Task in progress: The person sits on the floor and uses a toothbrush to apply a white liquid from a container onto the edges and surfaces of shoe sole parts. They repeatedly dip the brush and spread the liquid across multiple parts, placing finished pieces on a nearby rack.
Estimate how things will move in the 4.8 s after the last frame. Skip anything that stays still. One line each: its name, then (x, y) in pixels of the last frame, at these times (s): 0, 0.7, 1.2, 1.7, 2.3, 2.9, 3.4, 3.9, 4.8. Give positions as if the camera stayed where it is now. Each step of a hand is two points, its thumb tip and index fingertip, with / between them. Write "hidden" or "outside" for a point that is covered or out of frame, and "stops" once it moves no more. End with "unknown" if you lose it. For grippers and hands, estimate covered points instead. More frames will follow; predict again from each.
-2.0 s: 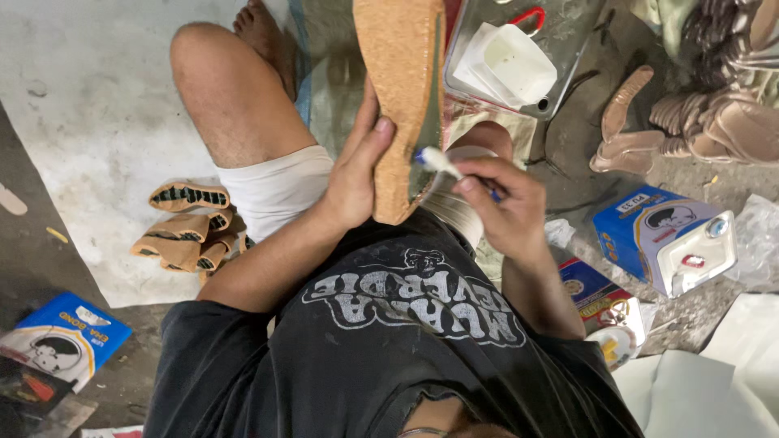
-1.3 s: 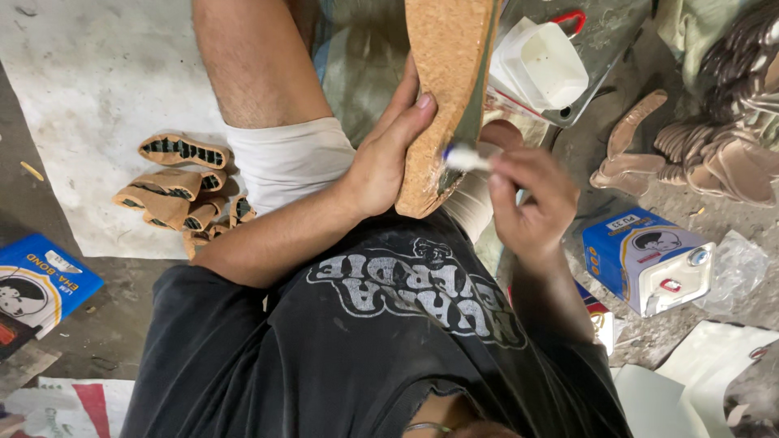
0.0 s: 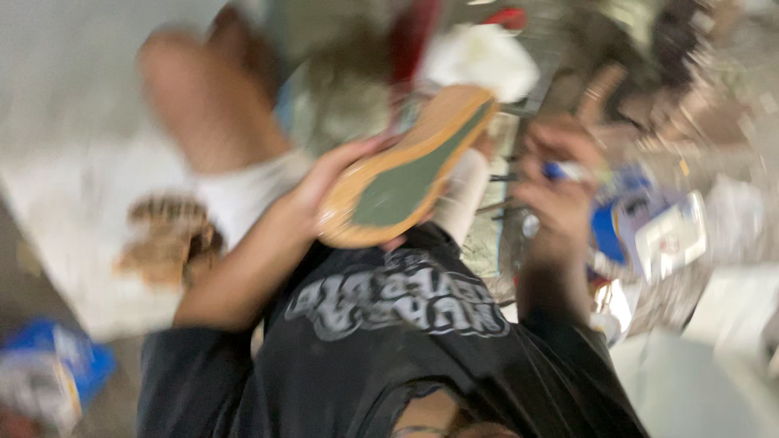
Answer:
blue and white toothbrush: (565, 172) (579, 163) (465, 158) (439, 154) (444, 149) (449, 170) (430, 79) (442, 183) outside
cork wedge sole with green underside: (408, 168) (507, 131) (425, 125) (414, 129) (421, 152) (421, 156) (366, 108) (320, 62) outside
left hand: (375, 134)/(436, 160) (416, 133)/(384, 50) (399, 189)/(385, 109) (406, 194)/(403, 111) (406, 203)/(406, 104) (392, 199)/(404, 97) (307, 52)/(359, 6) outside outside
right hand: (513, 183)/(542, 120) (532, 169)/(529, 130) (477, 169)/(480, 157) (453, 157)/(453, 146) (467, 146)/(468, 136) (480, 156)/(477, 149) (454, 84)/(455, 67) (385, 205)/(406, 120) outside

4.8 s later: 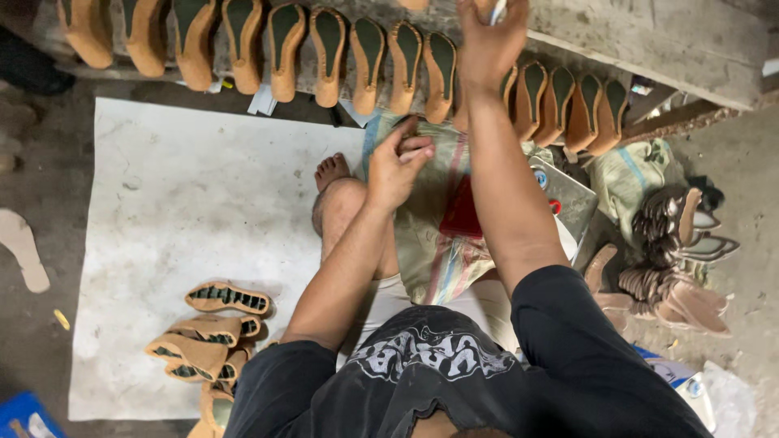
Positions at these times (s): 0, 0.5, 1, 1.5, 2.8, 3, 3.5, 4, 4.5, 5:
blue and white toothbrush: (498, 11) (536, 220) (494, 245) (475, 241) (567, 227) (531, 224) (531, 231) (525, 240) (513, 244) (557, 202)
cork wedge sole with green underside: (480, 7) (462, 9) (445, 11) (445, 11) hidden hidden hidden hidden hidden hidden
cork wedge sole with green underside: (229, 298) (229, 298) (206, 293) (221, 254) (539, 203) (555, 210) (551, 210) (556, 201) (534, 198) (483, 203)
left hand: (429, 149)/(414, 117) (354, 214)/(335, 200) (265, 264)/(246, 268) (210, 237)/(253, 209) (466, 221)/(472, 223) (488, 241)/(482, 233) (490, 246)/(486, 237) (492, 233)/(497, 216) (480, 225)/(489, 219) (430, 201)/(453, 206)
right hand: outside (502, 208)/(519, 191) (472, 238)/(481, 225) (451, 238)/(458, 224) (574, 239)/(572, 228) (537, 237)/(539, 225) (538, 237)/(542, 227) (538, 239)/(539, 230) (524, 244)/(525, 236) (561, 206)/(556, 198)

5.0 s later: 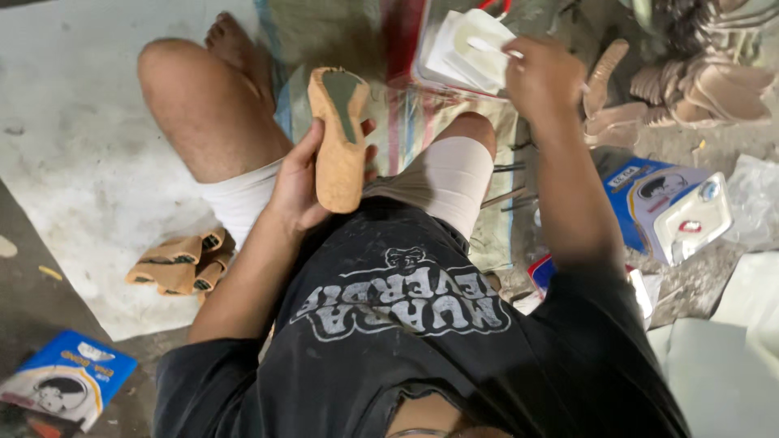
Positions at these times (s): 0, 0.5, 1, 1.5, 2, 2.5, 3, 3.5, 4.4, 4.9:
blue and white toothbrush: (506, 51) (491, 113) (437, 116) (422, 163) (417, 190) (557, 77) (500, 134) (406, 131) (414, 114) (450, 67)
cork wedge sole with green underside: (340, 136) (332, 127) (392, 154) (361, 128) (354, 132) (378, 171) (326, 109) (304, 126) (340, 127) (321, 88)
left hand: (315, 123)/(355, 114) (306, 130)/(334, 113) (368, 181)/(388, 139) (339, 152)/(355, 108) (326, 140)/(351, 100) (336, 156)/(393, 143) (266, 131)/(297, 51) (299, 166)/(291, 78) (301, 121)/(338, 83) (283, 59)/(335, 52)
right hand: (511, 55)/(504, 44) (512, 119)/(505, 109) (450, 125)/(448, 112) (432, 167)/(431, 157) (434, 186)/(428, 180) (501, 109)/(498, 69) (443, 169)/(441, 128) (420, 141)/(420, 123) (438, 122)/(430, 106) (460, 95)/(458, 72)

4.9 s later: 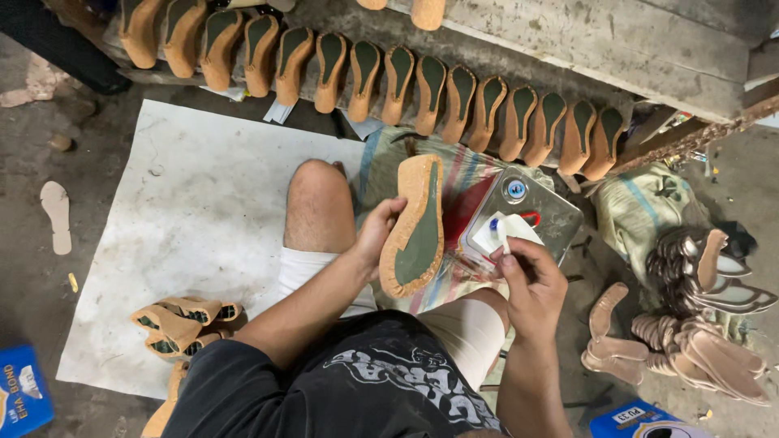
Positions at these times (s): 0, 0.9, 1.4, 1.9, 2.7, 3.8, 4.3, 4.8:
blue and white toothbrush: (503, 241) (485, 241) (476, 248) (483, 240) (463, 255) (544, 254) (453, 289) (442, 296)
cork wedge sole with green underside: (414, 225) (409, 212) (375, 176) (410, 213) (425, 224) (409, 238) (424, 232) (425, 235)
left hand: (400, 202)/(431, 210) (396, 203)/(420, 194) (357, 172)/(384, 161) (394, 213)/(418, 198) (411, 241)/(428, 221) (390, 229)/(407, 221) (408, 239)/(409, 212) (408, 238)/(411, 214)
right hand: (505, 259)/(507, 246) (489, 256)/(491, 245) (480, 260)/(481, 247) (490, 253)/(493, 242) (469, 259)/(470, 250) (548, 265)/(548, 258) (460, 295)/(459, 285) (455, 294)/(455, 288)

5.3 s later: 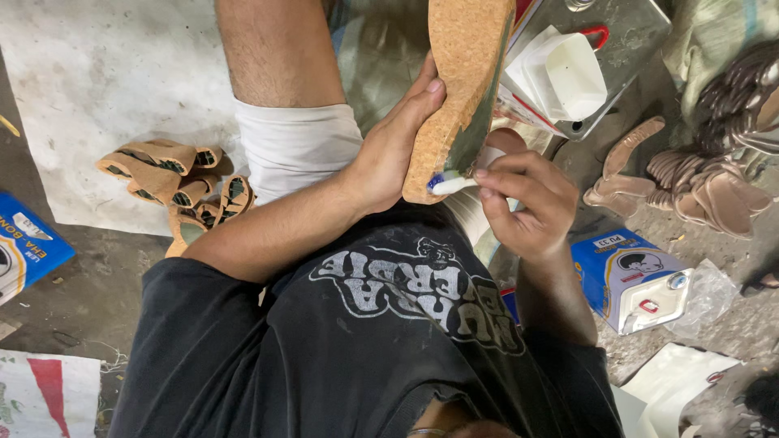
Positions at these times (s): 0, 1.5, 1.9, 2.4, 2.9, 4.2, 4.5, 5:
blue and white toothbrush: (467, 183) (503, 176) (514, 160) (531, 157) (528, 159) (531, 76) (578, 180) (658, 126)
cork wedge sole with green underside: (460, 91) (507, 102) (498, 120) (500, 154) (503, 159) (441, 93) (424, 73) outside
left hand: (433, 90)/(446, 51) (469, 193)/(475, 126) (473, 200)/(480, 116) (471, 205)/(491, 107) (473, 206)/(501, 97) outside outside outside
right hand: (485, 180)/(486, 173) (521, 182)/(527, 173) (522, 167)/(532, 159) (549, 155)/(564, 144) (543, 156)/(555, 149) (546, 85)/(556, 69) (488, 190)/(513, 138) (591, 89)/(640, 58)

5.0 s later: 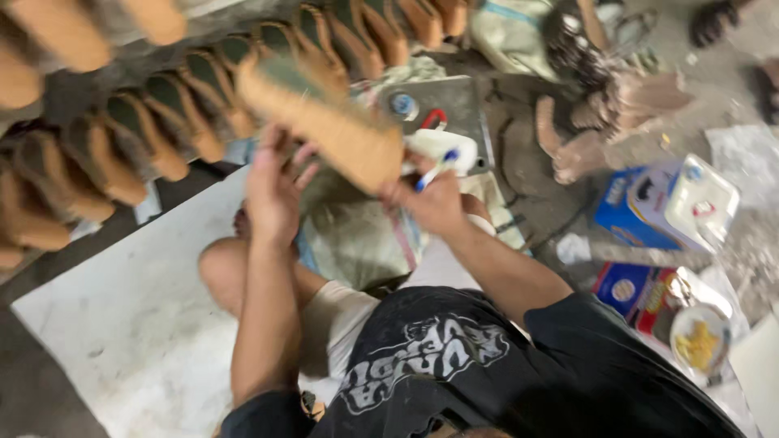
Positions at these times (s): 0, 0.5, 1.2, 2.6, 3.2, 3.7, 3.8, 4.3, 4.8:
blue and white toothbrush: (436, 170) outside (363, 212) hidden (391, 212) (434, 205) (455, 188) (469, 178) (485, 166)
cork wedge sole with green underside: (323, 124) outside outside hidden hidden hidden hidden hidden hidden
cork wedge sole with green underside: hidden hidden hidden (257, 419) outside (381, 303) (401, 282) (391, 297) (374, 265)
left hand: (260, 156)/(282, 137) (337, 166)/(314, 147) (269, 216)/(244, 198) (247, 386)/(253, 394) outside (346, 299)/(378, 252) (369, 266)/(408, 250) (350, 283)/(404, 267) (369, 279)/(373, 265)
right hand: (383, 189)/(392, 155) outside (348, 221)/(351, 210) (414, 229)/(409, 224) (384, 229)/(384, 226) (439, 214)/(440, 206) (463, 201)/(465, 196) (481, 133)/(473, 129) (504, 171)/(497, 161)

